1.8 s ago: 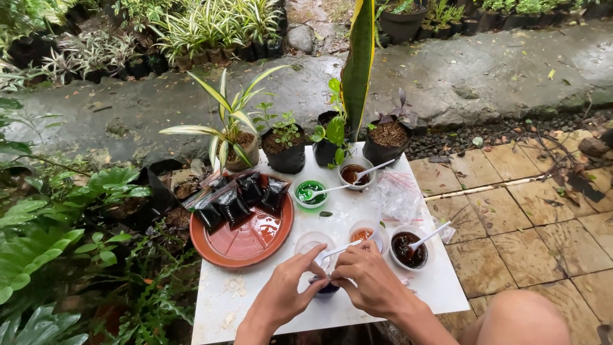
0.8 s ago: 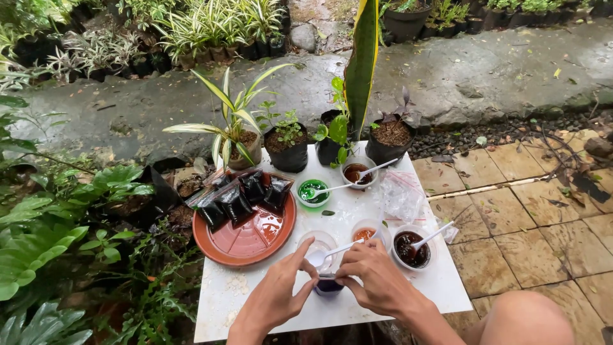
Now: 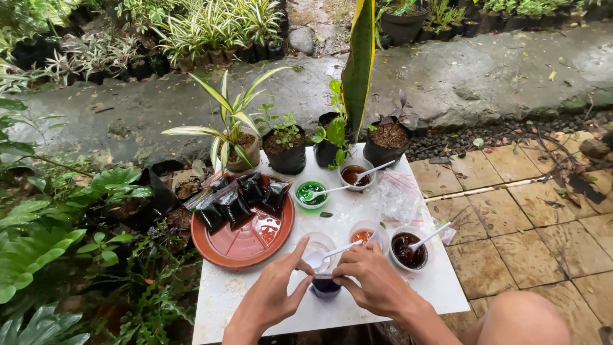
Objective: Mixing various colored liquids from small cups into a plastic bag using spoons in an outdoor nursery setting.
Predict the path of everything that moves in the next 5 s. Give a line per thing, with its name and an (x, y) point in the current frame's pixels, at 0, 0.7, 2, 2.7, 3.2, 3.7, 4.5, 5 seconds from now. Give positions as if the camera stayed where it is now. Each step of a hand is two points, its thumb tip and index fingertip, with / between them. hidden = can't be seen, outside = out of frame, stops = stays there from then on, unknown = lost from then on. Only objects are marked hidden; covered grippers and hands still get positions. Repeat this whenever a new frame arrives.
small zip bag of dark purple liquid: (326, 286) (325, 287) (326, 285) (325, 290) (274, 265) (255, 253) (175, 238) (233, 230)
left hand: (312, 280)/(309, 233) (325, 283)/(324, 239) (321, 281)/(321, 240) (318, 286)/(317, 242) (266, 264)/(247, 218) (245, 251)/(218, 212) (153, 237)/(109, 225) (222, 225)/(206, 190)
right hand: (334, 280)/(330, 278) (329, 282)/(326, 282) (343, 279)/(342, 279) (353, 270)/(351, 265) (358, 264)/(356, 258) (359, 262)/(356, 254) stops

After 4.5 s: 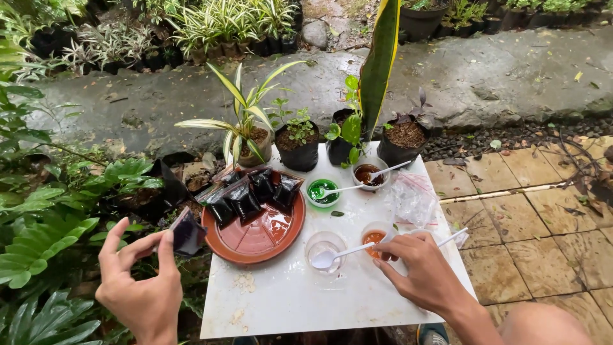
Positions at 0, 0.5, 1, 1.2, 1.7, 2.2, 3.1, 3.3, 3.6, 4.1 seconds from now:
small zip bag of dark purple liquid: (188, 234) (245, 227) (265, 202) (263, 197) (261, 193) (260, 193) (266, 194) stops
left hand: (166, 232)/(124, 218) (235, 222)/(219, 186) (261, 190)/(255, 161) (260, 182)/(252, 155) (259, 177)/(251, 152) (254, 180)/(245, 154) (321, 278)/(312, 218) (331, 283)/(327, 219) (336, 283)/(332, 215) (336, 274)/(328, 211)
right hand: (375, 263)/(373, 256) (374, 261)/(371, 253) (378, 263)/(374, 252) (382, 258)/(381, 248) (383, 257)/(381, 251) (385, 259)/(383, 253) (447, 215)/(452, 199) (444, 216)/(450, 199) (442, 217)/(449, 202) (450, 217)/(458, 201)

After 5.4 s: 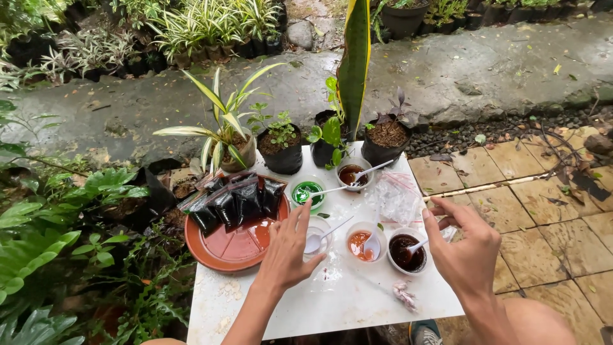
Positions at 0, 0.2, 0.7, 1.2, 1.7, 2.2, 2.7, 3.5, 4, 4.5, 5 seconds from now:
empty clear cup with white spoon: (315, 239) (315, 238) (314, 234) (314, 232) (314, 230) (314, 229) (314, 228) (309, 226) stops
cup of dark red-brown liquid with white spoon: (407, 252) (407, 252) (407, 252) (407, 252) (407, 252) (407, 252) (407, 252) (406, 251) (410, 250) (403, 263) (352, 286)
left hand: (327, 256)/(310, 199) (326, 255)/(310, 199) (322, 252)/(309, 197) (321, 249)/(309, 197) (322, 247)/(306, 194) (323, 248)/(307, 193) (323, 245)/(305, 194) (334, 284)/(309, 214) (310, 292)/(279, 230) (301, 278)/(269, 224) (295, 257)/(266, 213)
right hand: (426, 214)/(433, 198) (426, 214)/(433, 198) (427, 214)/(433, 198) (427, 213)/(432, 198) (425, 214)/(431, 199) (425, 215)/(429, 199) (416, 223)/(421, 206) (399, 278)/(401, 218) (405, 277)/(406, 216) (392, 294)/(395, 219) (347, 318)/(337, 246)

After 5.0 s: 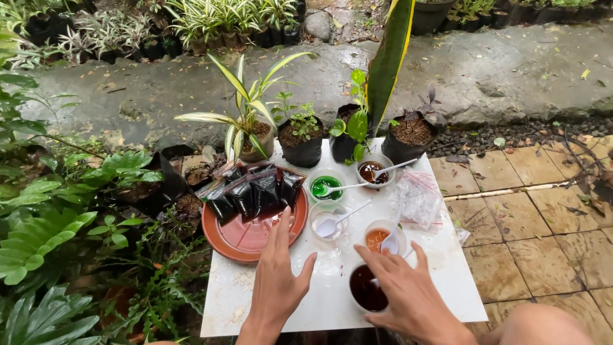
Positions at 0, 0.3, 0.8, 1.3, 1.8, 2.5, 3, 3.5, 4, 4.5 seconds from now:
cup of dark red-brown liquid with white spoon: (370, 287) (358, 291) stops
empty clear zip bag: hidden hidden hidden hidden hidden hidden (421, 192) (458, 173) (385, 236) (349, 234)
left hand: (315, 254)/(287, 208) (310, 253)/(291, 208) (312, 250)/(291, 206) (313, 245)/(284, 204) (311, 237)/(285, 199) (298, 229)/(265, 194) (286, 225)/(250, 191) (308, 232)/(279, 196) (333, 241)/(326, 213) (322, 236)/(322, 231)
right hand: (362, 319)/(356, 245) (349, 315)/(343, 250) (349, 328)/(344, 249) (431, 217)/(441, 197) (401, 220)/(406, 196) (411, 207)/(410, 202) (437, 193)/(433, 192) (469, 182)/(460, 174) (407, 229)/(392, 228) (387, 249)/(364, 242)

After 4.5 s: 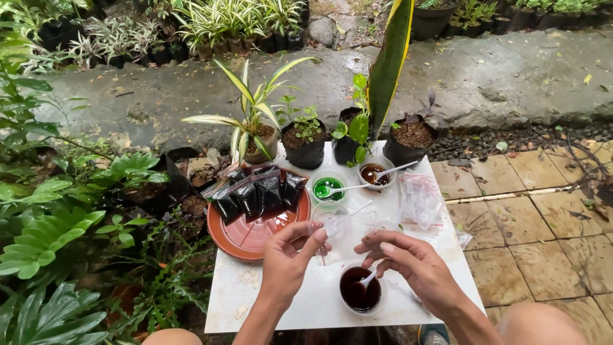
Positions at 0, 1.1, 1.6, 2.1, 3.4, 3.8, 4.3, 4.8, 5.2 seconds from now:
empty clear zip bag: (350, 231) (333, 244) (375, 222) (415, 189) hidden hidden hidden hidden hidden
bunch of clear zip bags: (420, 199) (420, 199) (420, 199) (420, 199) (416, 198) (418, 197) (439, 195) (420, 195) (412, 198)
left hand: (323, 233)/(323, 229) (322, 236)/(324, 228) (316, 231)/(313, 220) (312, 226)/(309, 215) (306, 223)/(299, 211) stops
right hand: (386, 246)/(364, 240) (333, 267)/(338, 248) (390, 229)/(388, 217) (432, 187)/(431, 182) (409, 199)/(438, 198) (411, 200)/(439, 192) (435, 203)/(462, 195) (417, 206)/(439, 196) (405, 199)/(432, 184)

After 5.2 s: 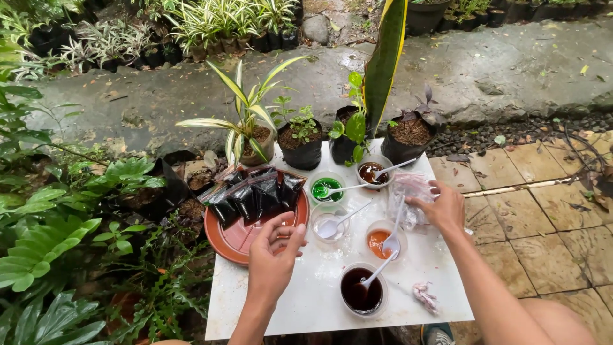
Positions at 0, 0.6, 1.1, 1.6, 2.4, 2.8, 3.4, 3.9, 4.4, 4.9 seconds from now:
empty clear zip bag: hidden (447, 197) (386, 218) (348, 247) (349, 238) (347, 235) (348, 239) (346, 244) (345, 240) (347, 236)
left hand: (302, 228)/(295, 215) (304, 229)/(295, 215) (328, 244)/(317, 214) (318, 239)/(322, 241) (327, 251)/(313, 219) (315, 242)/(311, 217) (329, 260)/(326, 230) (327, 269)/(324, 235) (325, 270)/(321, 233) (337, 257)/(323, 233)
right hand: (404, 199)/(431, 183) (443, 188)/(450, 180) (406, 220)/(409, 216) (368, 242)/(366, 247) (375, 236)/(370, 247) (377, 236)/(368, 243) (373, 238)/(369, 250) (370, 239)/(367, 249) (375, 239)/(370, 248) (375, 238)/(373, 237)

